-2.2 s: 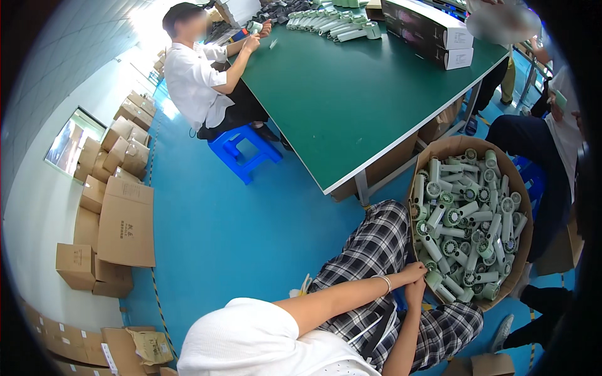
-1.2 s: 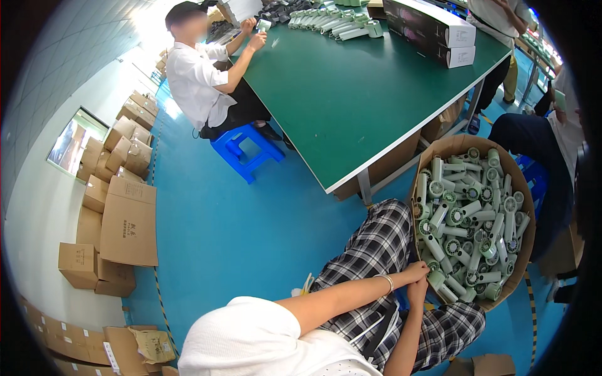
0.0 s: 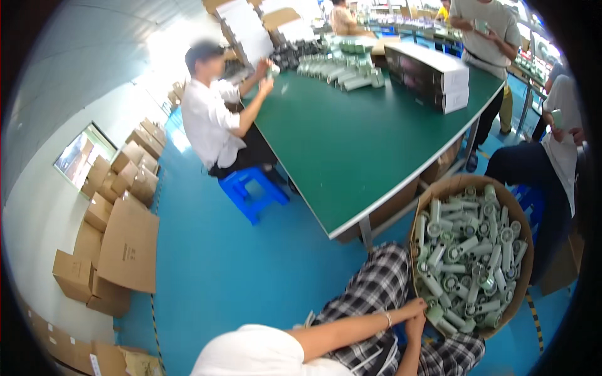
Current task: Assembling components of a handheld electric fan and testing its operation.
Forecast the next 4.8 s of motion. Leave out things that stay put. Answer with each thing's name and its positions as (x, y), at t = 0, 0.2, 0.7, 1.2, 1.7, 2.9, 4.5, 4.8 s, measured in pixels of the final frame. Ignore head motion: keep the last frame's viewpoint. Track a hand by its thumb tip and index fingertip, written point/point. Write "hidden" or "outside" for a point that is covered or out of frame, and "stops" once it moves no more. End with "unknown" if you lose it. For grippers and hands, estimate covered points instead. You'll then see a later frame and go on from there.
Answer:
left hand: (428, 307)/(424, 309) (427, 306)/(424, 308) (428, 304)/(425, 305) (429, 304)/(425, 306) (430, 305)/(426, 307) (426, 289)/(426, 306) (415, 303)/(436, 299) (264, 220)/(287, 256)

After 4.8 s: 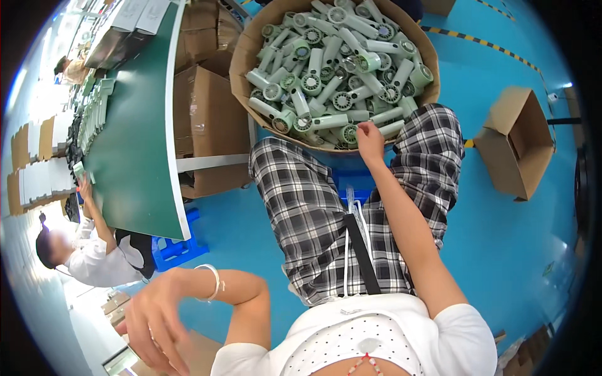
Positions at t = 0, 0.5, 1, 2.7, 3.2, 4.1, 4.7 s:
mint green handheld fan with silver center disc: (354, 96) (354, 96) (352, 96) (303, 218) (302, 220) (313, 208) (320, 207)
left hand: (127, 338)/(144, 348) (331, 169)/(324, 153) (333, 170)/(327, 159) (294, 221)/(278, 195) (298, 236)/(266, 209) (305, 196)/(278, 161) (323, 208)/(292, 163)
right hand: (357, 128)/(358, 125) (351, 108)/(351, 99) (352, 96)/(352, 91) (311, 245)/(317, 208) (314, 248)/(317, 209) (321, 221)/(317, 196) (329, 220)/(320, 192)

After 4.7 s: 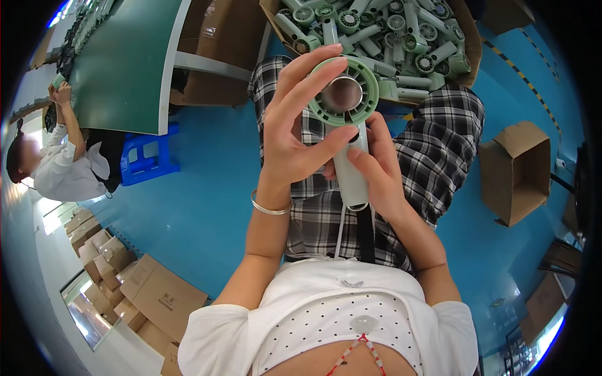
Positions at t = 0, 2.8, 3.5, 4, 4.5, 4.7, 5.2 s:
mint green handheld fan with silver center disc: (349, 130) (374, 102) (374, 101) (362, 102) stops
left hand: (354, 130)/(341, 62) (358, 87)/(360, 52) (357, 85)/(359, 53) (347, 67)/(351, 50) (357, 71)/(354, 58) (358, 71)/(354, 58) (351, 65)/(355, 58)
right hand: (349, 152)/(346, 117) (375, 114)/(374, 97) (374, 113)/(374, 95) (360, 111)/(366, 99) (355, 112)/(362, 98) stops

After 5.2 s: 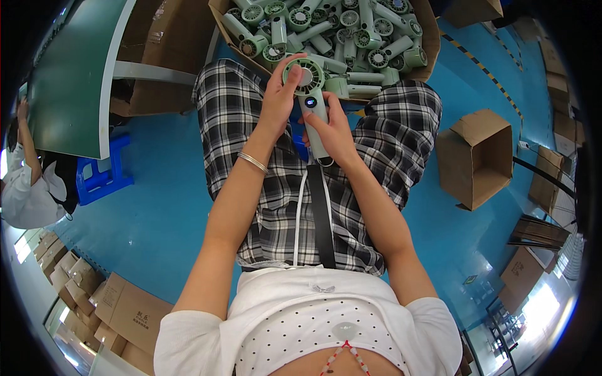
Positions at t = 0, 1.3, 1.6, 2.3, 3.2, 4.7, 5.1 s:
mint green handheld fan with silver center disc: (310, 102) (390, 70) (304, 91) (304, 94) (310, 108) stops
left hand: (300, 66)/(305, 58) (295, 63)/(313, 67) (270, 62)/(287, 58) (287, 73)/(279, 61) (315, 72)/(306, 72) (311, 79)/(304, 79) (314, 79)/(307, 80)
right hand: (304, 114)/(313, 98) (395, 118)/(376, 93) (293, 111)/(306, 92) (291, 107)/(306, 89) (301, 121)/(310, 98) (296, 121)/(307, 102) (296, 121)/(307, 103)

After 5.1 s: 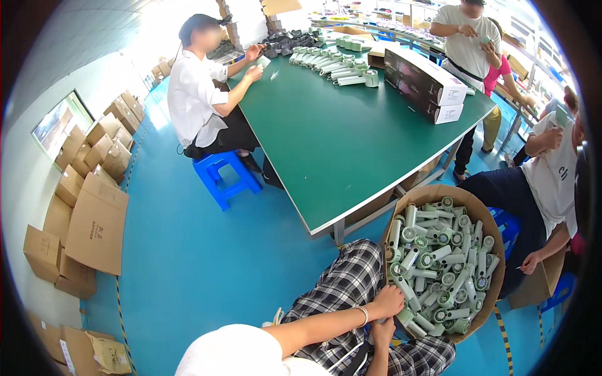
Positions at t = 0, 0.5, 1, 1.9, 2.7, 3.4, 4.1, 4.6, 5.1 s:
mint green handheld fan with silver center disc: (383, 319) (382, 320) (386, 319) (381, 315) (388, 307) (519, 341) (449, 154) (433, 133) (424, 124)
left hand: (402, 302)/(398, 299) (404, 306)/(404, 297) (407, 306)/(405, 300) (402, 304)/(403, 297) (410, 290)/(414, 276) (398, 287)/(399, 283) (400, 285)/(402, 284) (401, 285)/(402, 285) (397, 282)/(397, 284)
right hand: (372, 316)/(385, 311) (371, 318)/(386, 313) (375, 314)/(389, 311) (369, 312)/(382, 315) (377, 314)/(386, 309) (522, 351)/(517, 328) (455, 159)/(445, 160) (434, 126)/(434, 132) (434, 170)/(436, 175)

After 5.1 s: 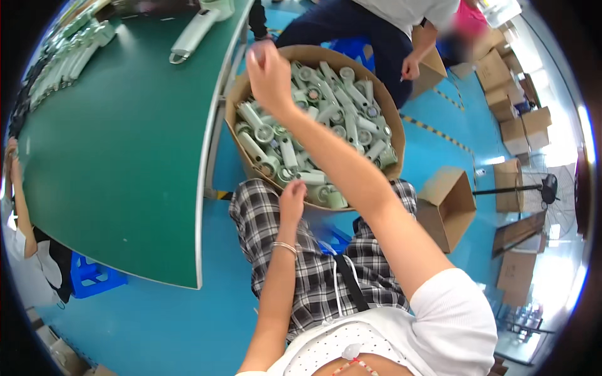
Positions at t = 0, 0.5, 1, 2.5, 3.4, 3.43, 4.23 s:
mint green handheld fan with wired white chip: (353, 136) (353, 136) (358, 139) (348, 229) (324, 227) (325, 228) (347, 238)
left hand: (304, 183)/(306, 183) (308, 184)/(306, 192) (312, 194)/(306, 186) (350, 237)/(337, 225) (333, 234)/(317, 221) (335, 236)/(318, 221) (342, 245)/(336, 233)
right hand: (251, 58)/(257, 60) (349, 165)/(357, 157) (355, 151)/(367, 148) (366, 231)/(360, 227) (341, 236)/(339, 225) (344, 236)/(342, 226) (365, 227)/(366, 217)

